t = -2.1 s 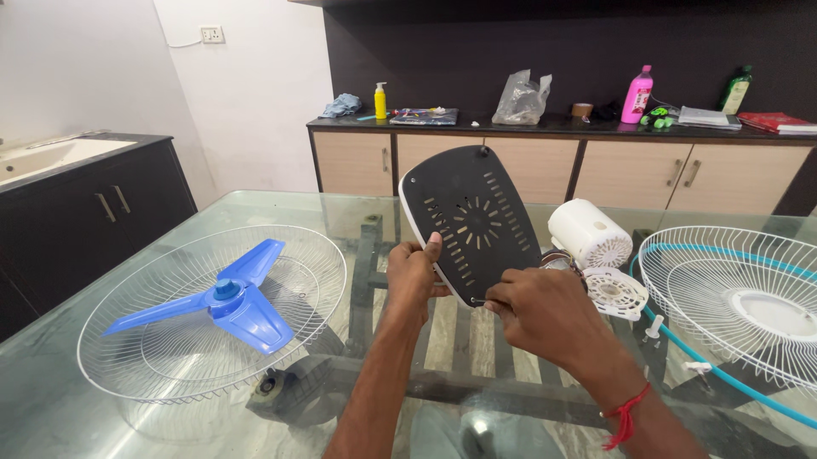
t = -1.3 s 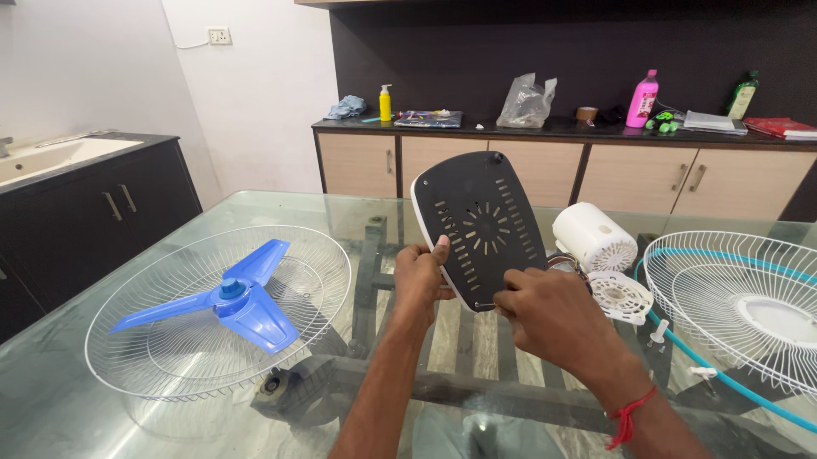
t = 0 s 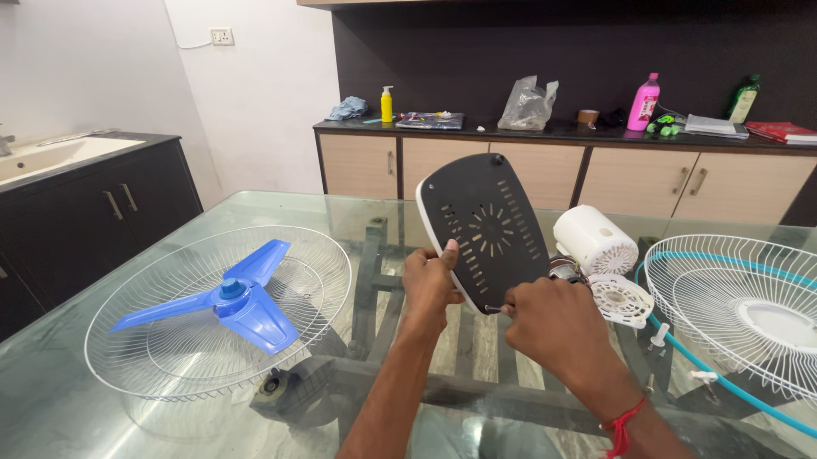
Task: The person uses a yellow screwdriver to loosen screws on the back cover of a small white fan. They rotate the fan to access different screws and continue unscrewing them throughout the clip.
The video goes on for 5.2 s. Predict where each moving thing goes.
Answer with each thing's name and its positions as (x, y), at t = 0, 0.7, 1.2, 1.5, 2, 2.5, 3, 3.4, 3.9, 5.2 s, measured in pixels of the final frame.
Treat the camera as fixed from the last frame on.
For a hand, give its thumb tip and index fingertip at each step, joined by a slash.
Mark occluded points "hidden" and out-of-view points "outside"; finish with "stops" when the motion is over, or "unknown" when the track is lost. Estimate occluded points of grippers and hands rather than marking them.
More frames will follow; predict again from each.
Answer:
yellow screwdriver: (499, 309) (494, 304) (494, 306) (486, 304) (489, 311) (491, 310) (491, 310) (491, 307) (494, 313) (689, 314)
left hand: (452, 241)/(450, 253) (442, 239)/(446, 252) (444, 241)/(447, 254) (437, 238)/(443, 251) (445, 243)/(446, 254) (446, 242)/(449, 255) (445, 242)/(447, 255) (441, 240)/(443, 252) (451, 244)/(449, 255) (433, 241)/(441, 258)
right hand: (514, 315)/(514, 313) (509, 311)/(504, 306) (504, 310)/(500, 309) (501, 314)/(499, 307) (498, 311)/(494, 308) (511, 313)/(507, 313) (510, 319)/(502, 315) (512, 316)/(508, 319) (506, 318)/(503, 318) (659, 330)/(710, 352)

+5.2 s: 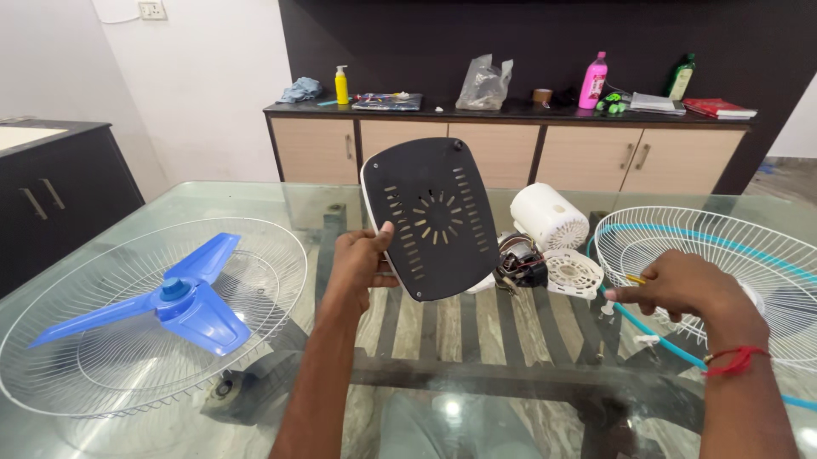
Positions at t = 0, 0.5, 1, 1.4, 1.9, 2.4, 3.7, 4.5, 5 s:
white fan base with black vented cover: (430, 218) (432, 216) (435, 219) (437, 220) (435, 221) (438, 220) (430, 205) (434, 189) (440, 189)
yellow screwdriver: (636, 279) (632, 303) (622, 302) (623, 281) (612, 277) (557, 278) (523, 287) (526, 270) (570, 247)
left hand: (389, 224)/(398, 241) (389, 223)/(397, 240) (391, 223)/(397, 240) (394, 224)/(401, 241) (390, 225)/(397, 242) (383, 218)/(394, 239) (409, 216)/(384, 221) (457, 250)/(414, 238) (457, 257)/(413, 242)
right hand: (609, 296)/(654, 313) (634, 334)/(638, 321) (633, 329)/(631, 322) (615, 304)/(618, 300) (594, 290)/(594, 279) (538, 265)/(525, 261) (502, 251)/(500, 258) (509, 236)/(510, 241) (553, 224)/(554, 213)

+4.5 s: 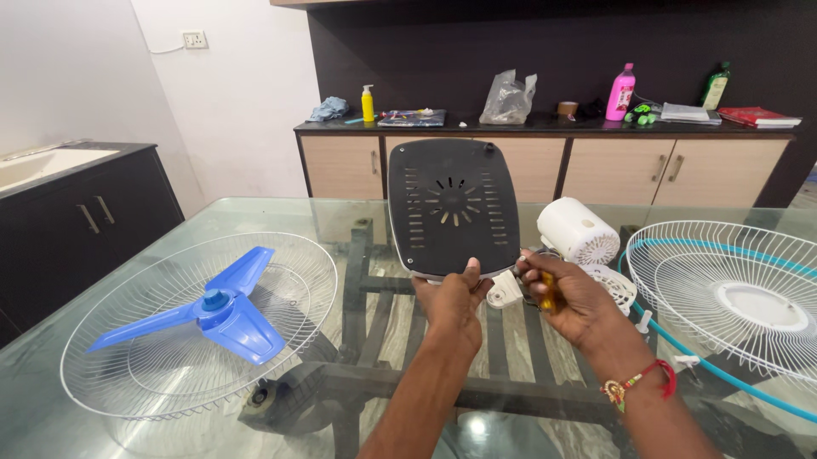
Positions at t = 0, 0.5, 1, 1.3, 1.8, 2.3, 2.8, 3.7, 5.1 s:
white fan base with black vented cover: (453, 207) (459, 206) (454, 211) (456, 209) (465, 213) (464, 212) (464, 212) (471, 214) (443, 210)
yellow screwdriver: (546, 288) (592, 266) (669, 260) (649, 294) (587, 319) hidden hidden hidden (576, 230)
small metal screw: hidden hidden (649, 210) (599, 227) (521, 255) (516, 269) (515, 269) (515, 279) (505, 263)
left hand: (476, 267)/(433, 254) (476, 273)/(432, 258) (472, 274)/(432, 258) (473, 274)/(434, 260) (477, 276)/(439, 265) (475, 274)/(438, 264) (475, 275)/(439, 266) (476, 279)/(445, 266) (462, 270)/(449, 265)
right hand: (529, 254)/(529, 258) (574, 242)/(574, 231) (658, 213)/(651, 227) (614, 230)/(615, 243) (528, 265)/(524, 259) (520, 278)/(521, 264) (517, 274)/(516, 264) (517, 284)/(522, 276) (564, 228)/(542, 233)

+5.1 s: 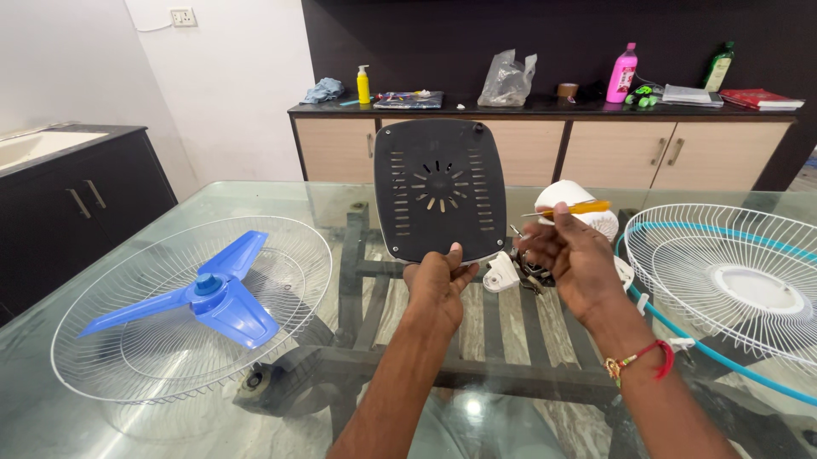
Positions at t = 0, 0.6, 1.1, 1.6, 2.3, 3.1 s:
yellow screwdriver: (574, 209) (548, 255) (536, 263) (536, 258) (528, 249) (555, 238)
right hand: (562, 208)/(540, 213) (514, 251)/(522, 239) (506, 248)/(512, 240) (511, 253)/(510, 234) (493, 256)/(498, 242) (523, 247)/(526, 241)

